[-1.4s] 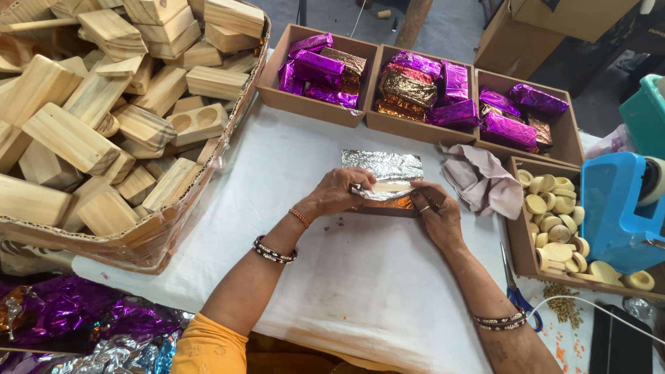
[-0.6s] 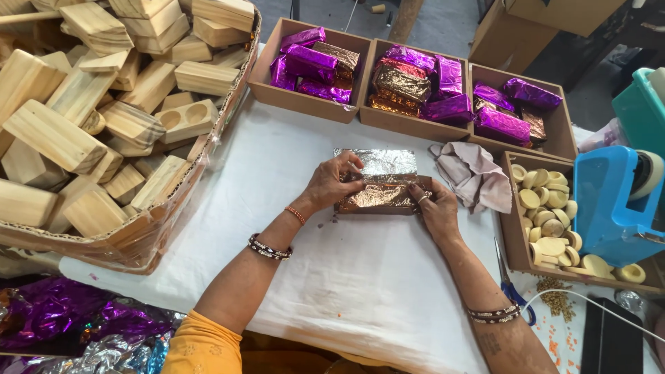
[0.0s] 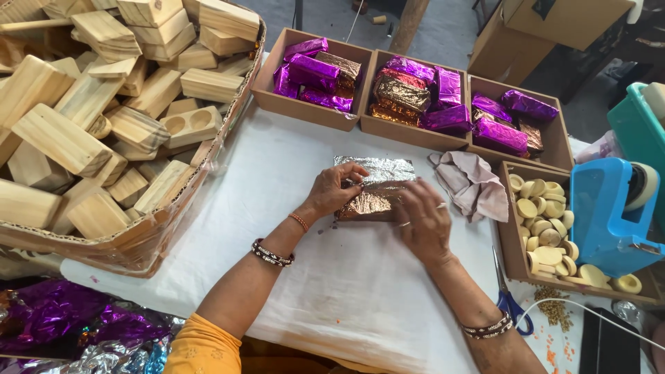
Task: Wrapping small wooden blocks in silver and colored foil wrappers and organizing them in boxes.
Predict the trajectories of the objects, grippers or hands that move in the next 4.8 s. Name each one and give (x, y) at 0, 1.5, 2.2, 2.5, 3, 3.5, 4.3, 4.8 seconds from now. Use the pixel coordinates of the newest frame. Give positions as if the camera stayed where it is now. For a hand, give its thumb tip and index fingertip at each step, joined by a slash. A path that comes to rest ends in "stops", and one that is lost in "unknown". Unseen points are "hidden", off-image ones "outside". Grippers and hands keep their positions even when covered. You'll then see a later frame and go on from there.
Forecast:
copper and silver foil wrapper: (373, 190) (375, 190) (397, 197) (394, 198) (390, 202) (387, 200) (383, 198) (380, 198)
left hand: (361, 188)/(366, 176) (371, 167)/(367, 160) (381, 191)/(379, 185) (379, 194)/(378, 188) (378, 206)/(377, 200) (385, 209)/(385, 183) (380, 204)/(382, 195) (376, 193)/(371, 179)
right hand: (406, 200)/(410, 186) (388, 213)/(386, 191) (387, 215)/(388, 192) (387, 214)/(389, 191) (387, 215)/(408, 187) (402, 207)/(401, 196) (405, 201)/(405, 194) (407, 201)/(406, 194)

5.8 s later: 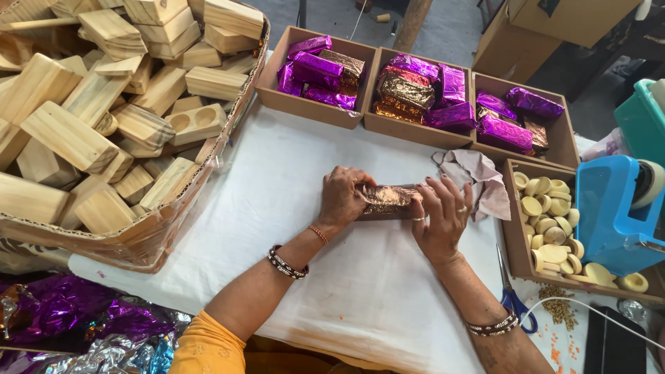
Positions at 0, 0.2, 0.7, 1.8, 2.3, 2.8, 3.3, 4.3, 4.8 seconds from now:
left hand: (373, 192)/(372, 187) (373, 192)/(370, 189) (373, 178)/(367, 177) (416, 252)/(401, 244) (389, 221)/(383, 214) (369, 198)/(362, 201) (373, 189)/(366, 190) (389, 225)/(391, 198) (388, 223)/(390, 200)
right hand: (415, 198)/(419, 186) (399, 217)/(400, 212) (378, 221)/(376, 193) (388, 233)/(385, 202) (388, 229)/(388, 208) (375, 229)/(386, 194) (376, 230)/(385, 194) (390, 232)/(392, 198) (418, 204)/(416, 199)

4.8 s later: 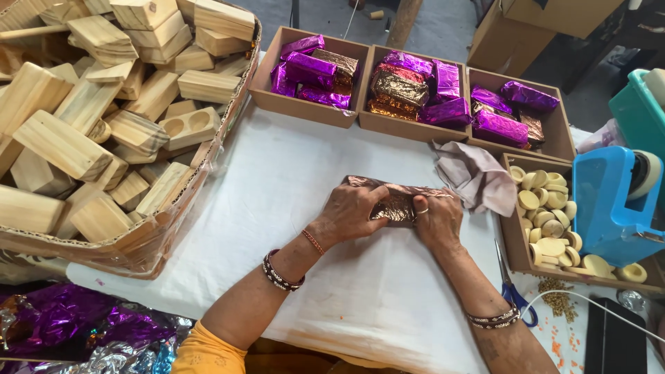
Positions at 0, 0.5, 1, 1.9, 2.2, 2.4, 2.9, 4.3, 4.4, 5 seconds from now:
copper and silver foil wrapper: (395, 202) (388, 195) (383, 201) (392, 195) (392, 194) (392, 197) (388, 188) (390, 179) (383, 177) (378, 185)
left hand: (386, 220)/(387, 197) (387, 223)/(382, 202) (387, 219)/(384, 192) (373, 208)/(384, 177) (376, 199)/(392, 173) (378, 194)/(390, 167) (379, 183)/(386, 147) (385, 191)/(389, 184) (389, 201)/(391, 196) (371, 194)/(372, 193)
right hand: (415, 200)/(413, 195) (407, 207)/(415, 184) (389, 216)/(390, 206) (385, 217)/(386, 207) (383, 217)/(384, 205) (381, 219)/(383, 206) (386, 217)/(382, 202) stops

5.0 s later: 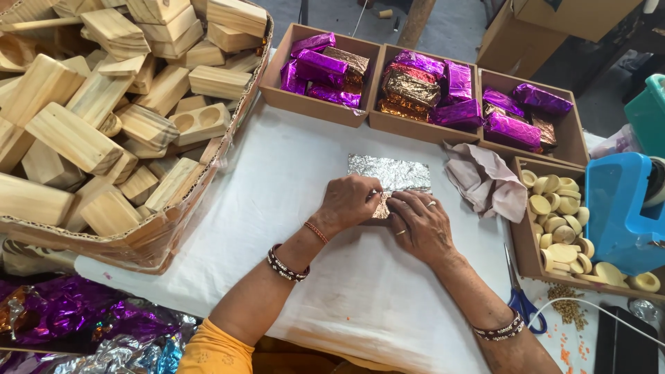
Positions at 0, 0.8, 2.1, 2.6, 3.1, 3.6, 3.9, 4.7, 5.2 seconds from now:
copper and silver foil wrapper: (386, 185) (385, 191) (385, 200) (385, 204) (384, 205) (386, 211) (393, 207) stops
left hand: (378, 194)/(379, 193) (366, 177)/(359, 143) (385, 176)/(388, 181) (387, 185)/(390, 185) (386, 186)/(391, 186) (383, 200)/(388, 198) (380, 209)/(386, 205) (379, 233)/(380, 222) (376, 215)/(385, 204)
right hand: (393, 215)/(391, 198) (395, 217)/(391, 199) (394, 218)/(391, 201) (392, 217)/(391, 199) (392, 217)/(392, 199) (388, 218)/(405, 186) (391, 216)/(400, 211) (390, 227)/(394, 218) (390, 224)/(394, 212)

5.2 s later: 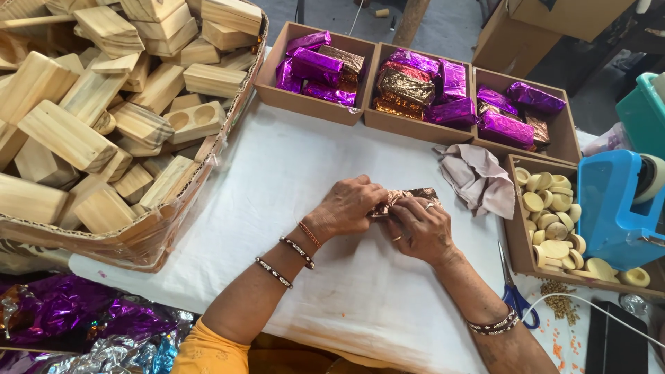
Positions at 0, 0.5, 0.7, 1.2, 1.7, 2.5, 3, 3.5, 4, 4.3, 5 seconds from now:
copper and silver foil wrapper: (392, 203) (383, 198) (383, 197) (384, 186) (383, 194) (396, 193) (402, 198) (405, 199) stops
piece of clear tape: hidden hidden hidden hidden hidden hidden hidden hidden (648, 216) (653, 209) (654, 237)
left hand: (374, 212)/(383, 200) (371, 193)/(381, 186) (381, 209)/(383, 184) (368, 190)/(373, 173) (393, 207)/(391, 165) (385, 201)/(389, 189) stops
right hand: (388, 220)/(392, 209) (392, 209)/(394, 189) (393, 209)/(396, 189) (412, 201)/(408, 183) (403, 207)/(400, 189) (402, 205)/(404, 192) (418, 211)/(420, 206) outside (653, 211)/(648, 222) (664, 215)/(659, 218) outside/(660, 246)

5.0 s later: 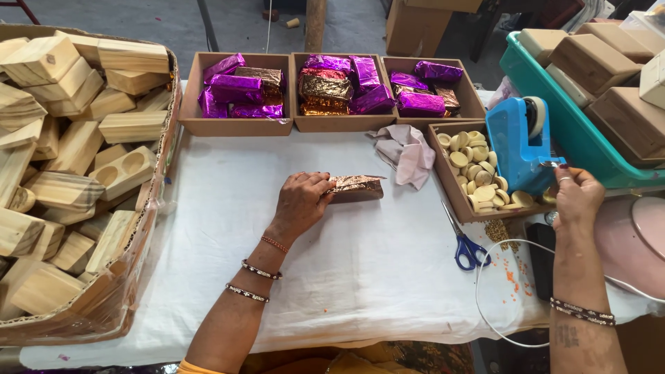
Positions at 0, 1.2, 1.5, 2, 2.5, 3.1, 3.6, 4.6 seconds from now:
piece of clear tape: (554, 164) (551, 173) (551, 174) (555, 177) (539, 180) (349, 183) (347, 183) hidden
right hand: (562, 164)/(560, 170) (549, 173)/(551, 179) (548, 176)/(553, 179) (552, 176)/(559, 180) (538, 186)/(541, 190) (354, 183)/(355, 188) (352, 181)/(357, 190) (350, 189)/(367, 199)

